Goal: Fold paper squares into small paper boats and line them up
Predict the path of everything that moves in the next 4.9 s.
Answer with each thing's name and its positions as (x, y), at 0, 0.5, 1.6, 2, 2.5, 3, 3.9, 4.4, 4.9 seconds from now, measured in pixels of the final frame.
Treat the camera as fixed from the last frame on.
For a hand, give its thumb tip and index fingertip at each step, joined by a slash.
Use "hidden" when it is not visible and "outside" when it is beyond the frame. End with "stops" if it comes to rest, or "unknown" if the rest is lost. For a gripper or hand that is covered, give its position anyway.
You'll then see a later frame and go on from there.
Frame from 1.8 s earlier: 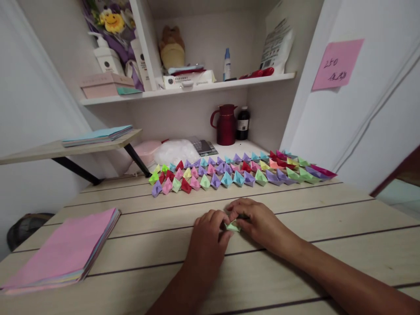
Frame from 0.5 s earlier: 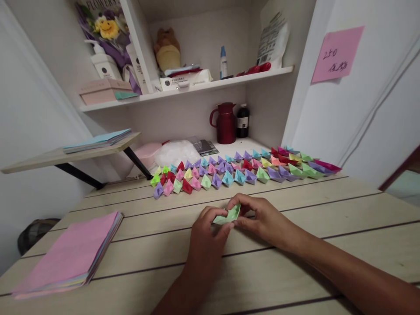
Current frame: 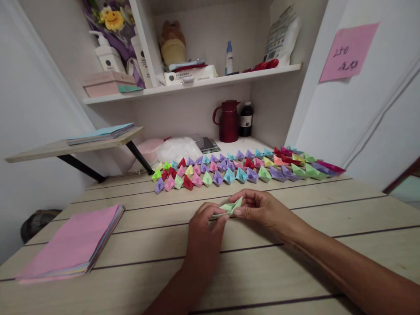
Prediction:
light green paper boat: (230, 209) (229, 212) (225, 213) (226, 208) (232, 214) (221, 208) (219, 212) (225, 209) (231, 218)
left hand: (225, 216)/(228, 218) (225, 214)/(220, 203) (229, 210)/(235, 212) (228, 210)/(232, 212) (234, 213)/(237, 217) (224, 208)/(230, 209) (220, 208)/(226, 225) (222, 214)/(226, 218) (224, 220)/(229, 228)
right hand: (234, 212)/(231, 203) (233, 213)/(239, 211) (242, 191)/(231, 204) (233, 200)/(230, 203) (233, 203)/(237, 215) (236, 196)/(228, 211) (219, 216)/(229, 238) (236, 200)/(229, 191) (234, 219)/(232, 221)

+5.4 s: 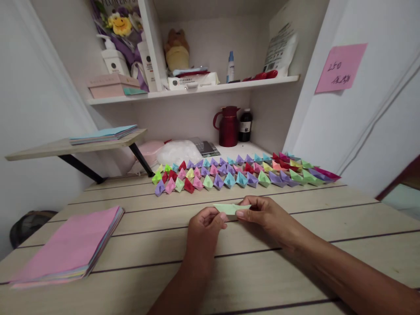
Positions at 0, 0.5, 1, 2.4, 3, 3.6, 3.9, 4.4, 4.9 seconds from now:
light green paper boat: (231, 209) (231, 210) (230, 209) (229, 213) (228, 216) (228, 217) (234, 218) (238, 218) (235, 215)
left hand: (227, 214)/(227, 220) (231, 215)/(228, 215) (215, 205)/(227, 210) (229, 224)/(227, 202) (229, 224)/(231, 206) (228, 224)/(229, 211) (233, 227)/(234, 209) stops
right hand: (236, 212)/(243, 216) (235, 213)/(240, 215) (236, 212)/(240, 216) (236, 222)/(229, 199) (236, 210)/(234, 205) (232, 222)/(230, 217) (239, 206)/(235, 214) (241, 202)/(239, 212) (239, 202)/(237, 211)

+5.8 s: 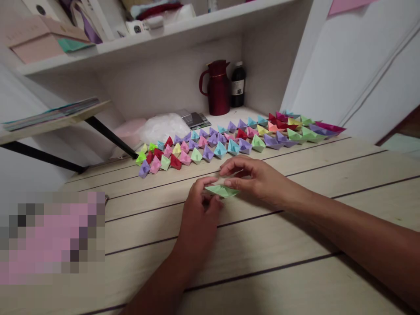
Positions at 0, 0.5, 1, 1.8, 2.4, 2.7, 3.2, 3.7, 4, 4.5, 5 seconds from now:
light green paper boat: (222, 190) (217, 193) (213, 194) (221, 193) (218, 194) (221, 187) (224, 188) (224, 190) (225, 191) (227, 192) (224, 196)
left hand: (218, 198)/(217, 182) (217, 198)/(217, 188) (216, 199)/(219, 189) (216, 200)/(220, 190) (206, 198)/(216, 193) (202, 197)/(212, 192) (208, 199)/(221, 191) (210, 201)/(224, 194) (212, 202)/(227, 195) (211, 201)/(227, 195) (214, 200)/(226, 191)
right hand: (226, 183)/(222, 176) (226, 194)/(223, 190) (220, 196)/(217, 200) (229, 190)/(224, 193) (227, 192)/(218, 191) (233, 179)/(228, 171) (233, 191)/(234, 187) (230, 192)/(225, 185) (232, 193)/(225, 190) (232, 191)/(227, 191) (228, 193)/(228, 195)

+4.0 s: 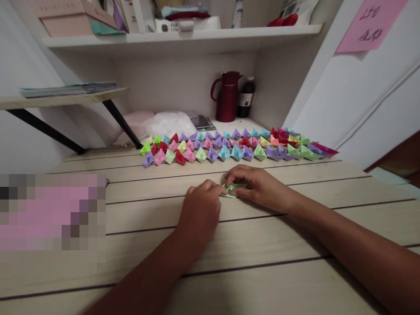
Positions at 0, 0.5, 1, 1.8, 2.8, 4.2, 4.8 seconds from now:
right hand: (235, 193)/(229, 189) (235, 191)/(231, 191) (232, 193)/(231, 195) (229, 187)/(226, 188) (235, 191)/(228, 187) (234, 192)/(234, 195) (229, 191)/(224, 191)

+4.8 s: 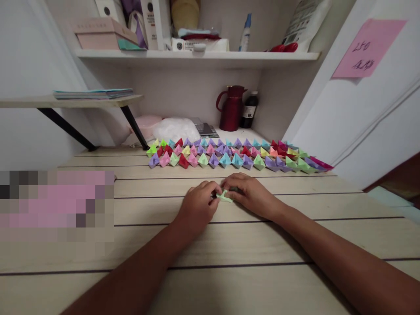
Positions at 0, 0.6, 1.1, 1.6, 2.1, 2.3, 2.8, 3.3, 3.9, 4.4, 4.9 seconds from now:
left hand: (216, 201)/(222, 198) (216, 200)/(223, 200) (217, 202)/(225, 198) (217, 200)/(223, 195) (211, 180)/(214, 184) (211, 186)/(217, 191) (200, 178)/(206, 181) (198, 178)/(203, 179) (204, 195)/(209, 184) (220, 214)/(225, 200) (212, 205)/(220, 200)
right hand: (227, 194)/(223, 194) (235, 187)/(227, 181) (232, 195)/(228, 196) (237, 183)/(234, 186) (238, 178)/(232, 175) (237, 177)/(233, 177) (210, 176)/(210, 174) (212, 174)/(210, 173) (212, 167)/(209, 172) (214, 166)/(211, 170) (220, 169)/(217, 170)

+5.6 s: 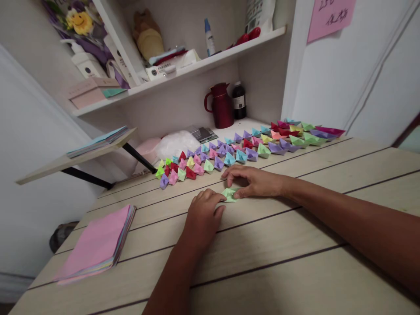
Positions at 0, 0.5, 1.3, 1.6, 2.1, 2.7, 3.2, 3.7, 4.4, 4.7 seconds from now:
light green paper boat: (228, 194) (228, 194) (229, 195) (230, 197) (228, 191) (168, 184) (133, 168) (142, 183) (151, 185) (154, 187)
left hand: (222, 208)/(228, 201) (221, 204)/(227, 202) (224, 203)/(228, 203) (225, 203)/(229, 204) (224, 205)/(229, 202) (169, 204)/(172, 199) (137, 180)/(139, 176) (145, 194)/(148, 190) (150, 194)/(153, 191) (151, 195)/(152, 191)
right hand: (236, 200)/(230, 190) (234, 199)/(229, 194) (229, 198)/(228, 196) (225, 193)/(228, 200) (225, 184)/(221, 183) (223, 189)/(222, 193) stops

